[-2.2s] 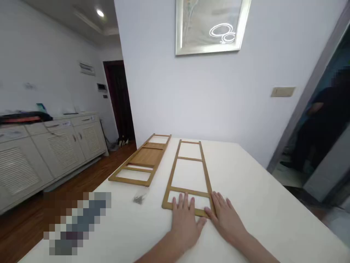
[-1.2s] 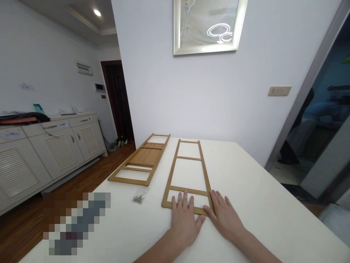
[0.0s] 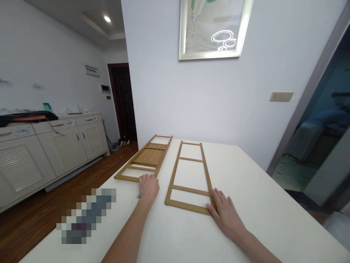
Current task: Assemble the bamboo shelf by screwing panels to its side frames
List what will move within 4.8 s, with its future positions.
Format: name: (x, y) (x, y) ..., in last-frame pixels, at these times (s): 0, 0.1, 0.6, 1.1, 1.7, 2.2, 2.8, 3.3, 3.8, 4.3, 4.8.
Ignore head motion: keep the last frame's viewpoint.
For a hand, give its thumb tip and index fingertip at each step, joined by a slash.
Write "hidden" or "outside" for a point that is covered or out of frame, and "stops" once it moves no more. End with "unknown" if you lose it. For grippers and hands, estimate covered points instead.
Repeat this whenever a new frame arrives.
bamboo side frame: (149, 156) (149, 157) (163, 162) (176, 165) (223, 169) (239, 179) (230, 178) (227, 178) stops
left hand: (156, 179)/(153, 180) (158, 177)/(155, 179) (179, 183)/(177, 186) (185, 191)/(189, 192) (207, 213)/(206, 202) (199, 211)/(199, 201) (197, 208)/(199, 204) (194, 207)/(198, 205) (189, 197)/(191, 192) (159, 183)/(156, 185) (180, 191)/(179, 183)
right hand: (209, 204)/(212, 189) (209, 204)/(211, 189) (205, 186)/(203, 183) (187, 183)/(189, 177) (250, 196)/(247, 187) (274, 207)/(267, 199) (264, 203)/(256, 200) (261, 202)/(255, 195) (255, 195)/(256, 194) (254, 196)/(254, 197) (252, 197)/(249, 194)

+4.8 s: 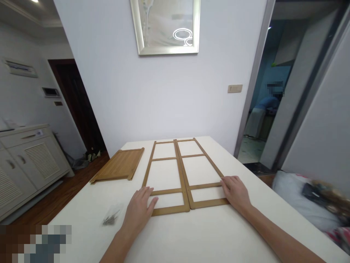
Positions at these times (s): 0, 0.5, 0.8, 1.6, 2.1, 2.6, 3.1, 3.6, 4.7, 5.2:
small clear plastic bag: (113, 215) (113, 215) (113, 215) (113, 215) (125, 219) (138, 223) (174, 235) (189, 238) (189, 239) (190, 240)
bunch of metal screws: (110, 219) (110, 219) (110, 219) (110, 219) (126, 227) (146, 235) (170, 246) (187, 248) (186, 248) (185, 254)
left hand: (155, 198)/(153, 189) (165, 207)/(166, 196) (164, 208)/(166, 198) (156, 214)/(160, 206) (118, 207)/(113, 206) (135, 229)/(136, 218) (174, 236)/(173, 214) (190, 231)/(187, 219) (187, 234)/(186, 228) (187, 236)/(186, 231)
right hand: (221, 182)/(219, 180) (208, 190)/(208, 181) (209, 191)/(209, 181) (208, 198)/(207, 189) (208, 198)/(206, 190) (211, 194)/(210, 191) (200, 207)/(197, 210) (194, 228)/(195, 232) (192, 231)/(193, 232) (208, 237)/(203, 227)

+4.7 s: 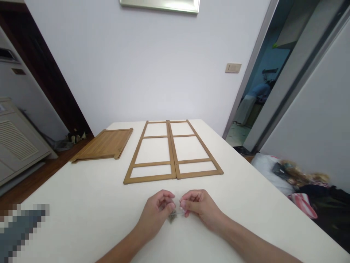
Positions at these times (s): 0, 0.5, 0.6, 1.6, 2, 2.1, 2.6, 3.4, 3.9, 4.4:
small clear plastic bag: (176, 208) (178, 209) (178, 208) (174, 212) (174, 204) (175, 201) (178, 201) (179, 200) (178, 201) (181, 196)
bunch of metal screws: (173, 216) (171, 225) (170, 220) (170, 221) (168, 210) (172, 205) hidden hidden hidden (177, 195)
left hand: (175, 204)/(174, 199) (175, 205)/(173, 201) (174, 205)/(174, 201) (173, 205)/(173, 200) (170, 196)/(170, 192) (168, 195)/(168, 189) (175, 201)/(175, 203) (180, 199)/(179, 209) (175, 202)/(173, 210) (171, 194)/(171, 194)
right hand: (180, 202)/(180, 202) (194, 206)/(190, 198) (192, 205)/(187, 198) (178, 202)/(179, 207) (179, 201)/(180, 202) (180, 201)/(182, 202) (178, 203)/(180, 203) (176, 210)/(180, 211) (181, 202)/(183, 196) (184, 190)/(183, 191)

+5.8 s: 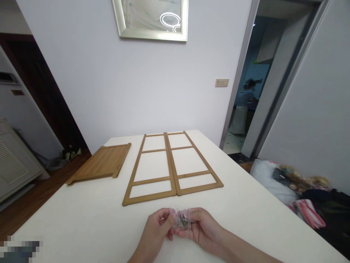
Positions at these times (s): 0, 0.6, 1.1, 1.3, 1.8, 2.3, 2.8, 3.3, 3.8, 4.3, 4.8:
bunch of metal screws: (183, 221) (182, 224) (183, 225) (183, 222) (183, 223) (184, 227) (186, 230) (187, 229) (187, 230) stops
left hand: (177, 212)/(177, 216) (177, 221)/(175, 221) (175, 221)/(175, 215) (175, 221)/(174, 211) (174, 216)/(172, 205) (175, 218)/(174, 208) (177, 219)/(178, 218) (178, 217)/(178, 214) (179, 219)/(178, 225) (182, 224)/(182, 228) (178, 218)/(180, 224)
right hand: (182, 214)/(175, 217) (181, 215)/(175, 218) (183, 217)/(175, 221) (184, 217)/(175, 220) (183, 213)/(177, 220) (179, 217)/(176, 226) (179, 223)/(177, 227) (179, 221)/(176, 224) (179, 221)/(179, 228) (179, 227)/(180, 231) (185, 224)/(177, 222)

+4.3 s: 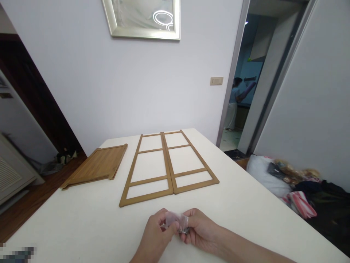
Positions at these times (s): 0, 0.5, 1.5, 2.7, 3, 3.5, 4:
small clear plastic bag: (176, 221) (175, 213) (148, 231) (154, 228) (152, 233) (159, 229) (152, 245)
bunch of metal screws: (185, 230) (184, 229) hidden (174, 237) stops
left hand: (178, 221)/(178, 225) (174, 215)/(176, 221) (159, 228)/(153, 241) (154, 232)/(156, 229) (150, 239)/(154, 218) (149, 231)/(149, 223) (136, 245)/(143, 228)
right hand: (175, 224)/(176, 228) (181, 221)/(173, 220) (186, 229)/(177, 231) (166, 228)/(165, 219) (162, 223)/(161, 229) (165, 229)/(169, 228) (203, 217)/(201, 218)

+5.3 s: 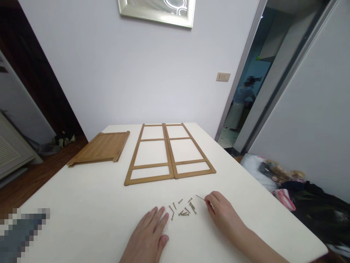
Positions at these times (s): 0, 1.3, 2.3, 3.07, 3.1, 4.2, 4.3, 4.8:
small clear plastic bag: (166, 223) (166, 223) (152, 223) (161, 222) (161, 222) (159, 220) (163, 220) hidden
bunch of metal screws: (184, 209) (178, 206) (159, 217) (171, 216) (171, 216) (167, 217) (177, 213) (177, 213)
metal hex key: (201, 198) hidden (202, 231) (202, 231) (202, 231) (202, 231) (202, 231) (204, 203)
left hand: (164, 233)/(170, 214) (159, 234)/(168, 223) (147, 221)/(153, 211) (150, 219)/(154, 215) (150, 219)/(155, 215) (147, 215)/(153, 210) (153, 215)/(159, 212) (175, 219)/(176, 224)
right hand: (210, 201)/(205, 205) (187, 209)/(183, 215) (160, 220)/(155, 220) (183, 214)/(177, 212) (183, 213)/(177, 213) (178, 201)/(174, 204) (188, 202)/(186, 203) (209, 225)/(204, 231)

